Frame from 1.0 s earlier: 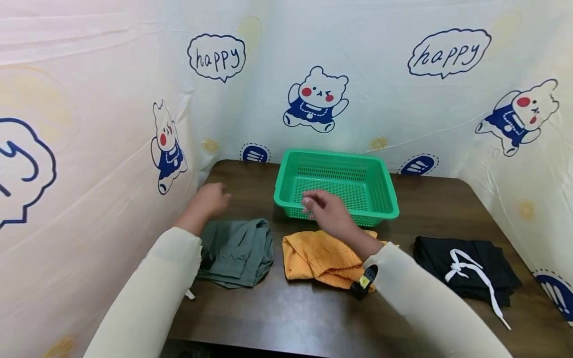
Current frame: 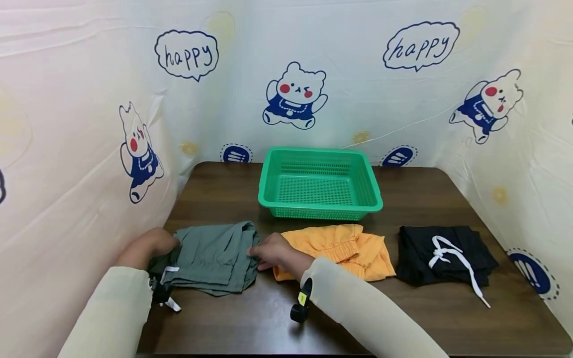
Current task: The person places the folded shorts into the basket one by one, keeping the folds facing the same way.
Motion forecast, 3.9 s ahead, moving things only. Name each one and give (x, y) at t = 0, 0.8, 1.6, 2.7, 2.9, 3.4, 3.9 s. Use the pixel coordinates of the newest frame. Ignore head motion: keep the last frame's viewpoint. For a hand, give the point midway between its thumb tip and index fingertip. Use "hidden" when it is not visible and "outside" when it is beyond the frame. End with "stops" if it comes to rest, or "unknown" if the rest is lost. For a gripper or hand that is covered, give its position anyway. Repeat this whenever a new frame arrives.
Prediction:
gray-green folded shorts: (208, 258) (215, 237) (288, 180) (323, 183) (321, 184) (320, 189) (319, 190)
left hand: (163, 248) (166, 233) (229, 179) (283, 181) (283, 187) (281, 188) (314, 182)
right hand: (243, 254) (246, 232) (314, 170) (341, 185) (339, 189) (339, 188) (355, 181)

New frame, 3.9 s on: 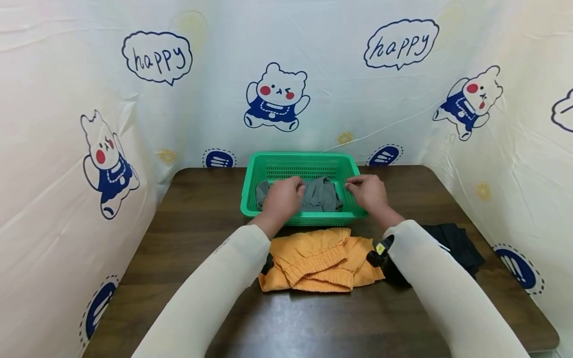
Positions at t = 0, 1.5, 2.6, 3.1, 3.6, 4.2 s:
black shorts with white drawstring: (441, 251) (430, 256) (432, 263) (433, 250) (429, 217) (371, 186)
left hand: (297, 186) (380, 266) (387, 278) (385, 258) (373, 220) (316, 188)

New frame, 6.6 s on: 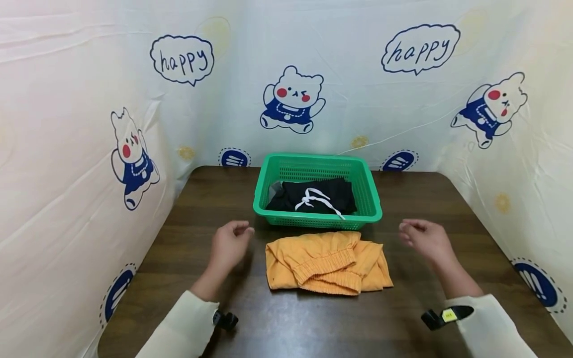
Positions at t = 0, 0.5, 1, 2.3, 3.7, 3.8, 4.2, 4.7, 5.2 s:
orange folded shorts: (328, 263) (329, 263) (325, 265) (321, 247) (320, 191) stops
left hand: (244, 226) (262, 262) (262, 264) (249, 239) (258, 182) stops
right hand: (392, 223) (376, 262) (369, 268) (376, 245) (364, 189) (362, 188) (359, 187) stops

